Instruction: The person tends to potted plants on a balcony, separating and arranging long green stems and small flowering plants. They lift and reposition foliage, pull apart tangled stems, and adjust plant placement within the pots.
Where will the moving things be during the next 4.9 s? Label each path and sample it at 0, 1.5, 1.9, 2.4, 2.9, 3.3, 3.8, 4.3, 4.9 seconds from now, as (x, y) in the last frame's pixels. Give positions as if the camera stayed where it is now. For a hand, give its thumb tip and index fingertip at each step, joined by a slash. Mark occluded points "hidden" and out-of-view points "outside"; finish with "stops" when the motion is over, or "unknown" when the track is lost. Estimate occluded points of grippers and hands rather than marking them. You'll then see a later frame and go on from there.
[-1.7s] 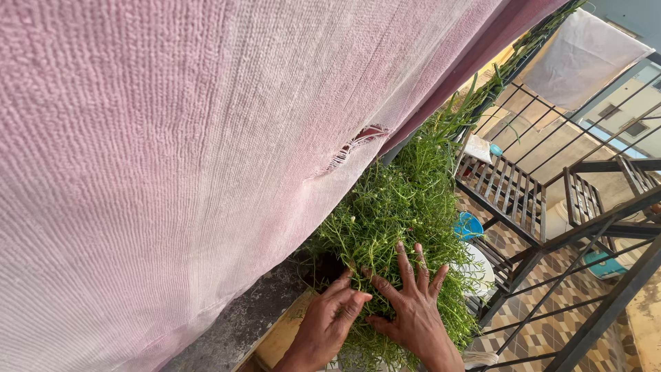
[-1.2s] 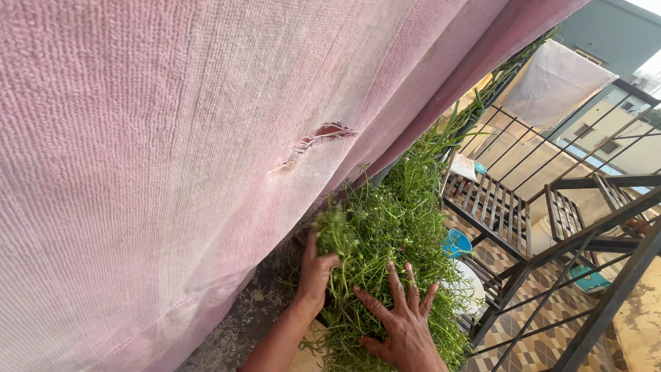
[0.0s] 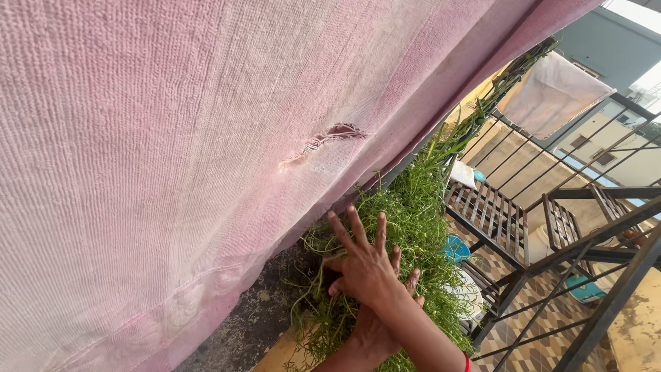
green stem cuttings: hidden hidden hidden hidden hidden hidden (352, 328) (316, 326) (317, 367)
large bushy flowering plant: (393, 263) (416, 264) (405, 278) (398, 287) (400, 281) (410, 288) (404, 280) (377, 272) (310, 254)
left hand: (425, 302)/(415, 263) (409, 307)/(375, 285) (294, 280)/(298, 266) (288, 249)/(300, 243) (302, 244)/(308, 236) (337, 338)/(338, 316) (367, 345)/(355, 321) (325, 334)/(303, 307) outside/(337, 366)
right hand: (330, 298)/(324, 270) (382, 251)/(388, 219) (381, 264)/(403, 223) (384, 266)/(407, 230) (383, 266)/(404, 228) (374, 273)/(398, 235) (370, 283)/(392, 243) (375, 310)/(380, 284) outside

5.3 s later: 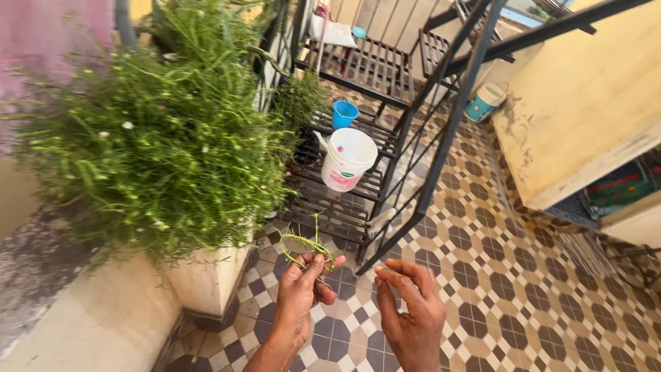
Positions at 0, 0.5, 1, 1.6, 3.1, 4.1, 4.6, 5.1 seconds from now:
green stem cuttings: (309, 248) (392, 229) (375, 178) (350, 143) (340, 131) (299, 199) (279, 197) (272, 206)
left hand: (317, 255)/(324, 260) (397, 241)/(399, 245) (376, 188)/(372, 188) (360, 142)/(356, 149) (346, 204)/(344, 208) (310, 210)/(306, 211) (294, 207)/(291, 207) (284, 211)/(281, 211)
right hand: (379, 281)/(381, 269) (416, 249)/(417, 242) (392, 187)/(395, 182) (362, 150)/(361, 152) (349, 140)/(348, 140) (310, 192)/(307, 192) (284, 179)/(280, 179) (272, 168)/(261, 161)

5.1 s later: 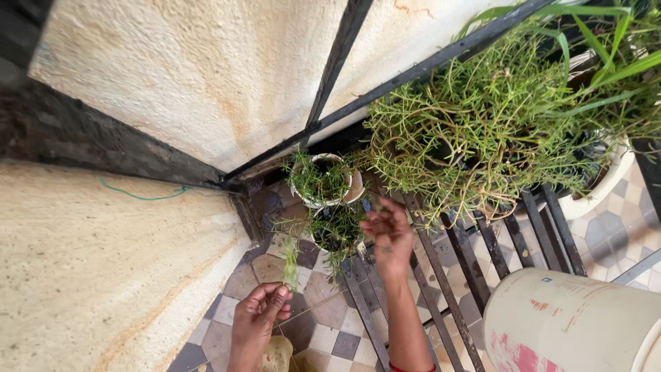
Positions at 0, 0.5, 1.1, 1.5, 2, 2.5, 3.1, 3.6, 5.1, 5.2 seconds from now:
green stem cuttings: (291, 265) (301, 253) (312, 253) (317, 243) (325, 251) (328, 249) (314, 251) (311, 289) hidden hidden
left hand: (280, 294)/(286, 288) (292, 286)/(297, 281) (297, 282)/(304, 278) (305, 266)/(310, 262) (309, 274)/(315, 270) (313, 275)/(319, 271) (306, 277)/(309, 271) (307, 291)/(306, 277) (328, 292)/(334, 285) (345, 295)/(352, 289)
right hand: (379, 235)/(381, 200) (336, 196)/(327, 192) (346, 196)/(341, 199) (346, 179)/(355, 181) (357, 199)/(359, 197) (359, 190)/(364, 192) (359, 212)/(343, 188) (324, 290)/(308, 269) (440, 238)/(431, 230) (437, 255)/(431, 247)

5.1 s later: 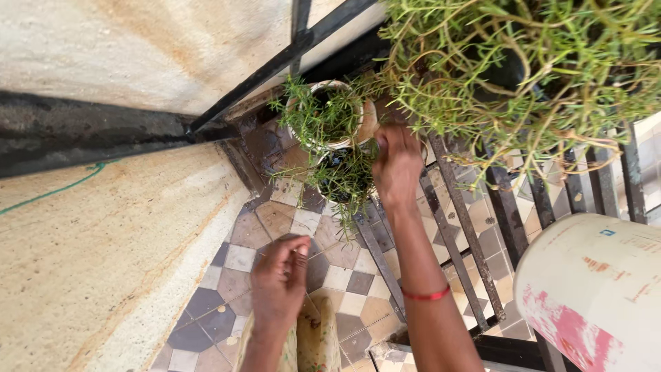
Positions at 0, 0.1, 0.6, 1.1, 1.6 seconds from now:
left hand: (308, 246)/(310, 237) (328, 241)/(333, 232) (331, 103)/(345, 83) (320, 118)/(339, 104) (318, 114)/(329, 103)
right hand: (391, 140)/(383, 136) (397, 158)/(390, 153) (416, 188)/(410, 178) (376, 103)/(375, 96) (357, 82)/(342, 63)

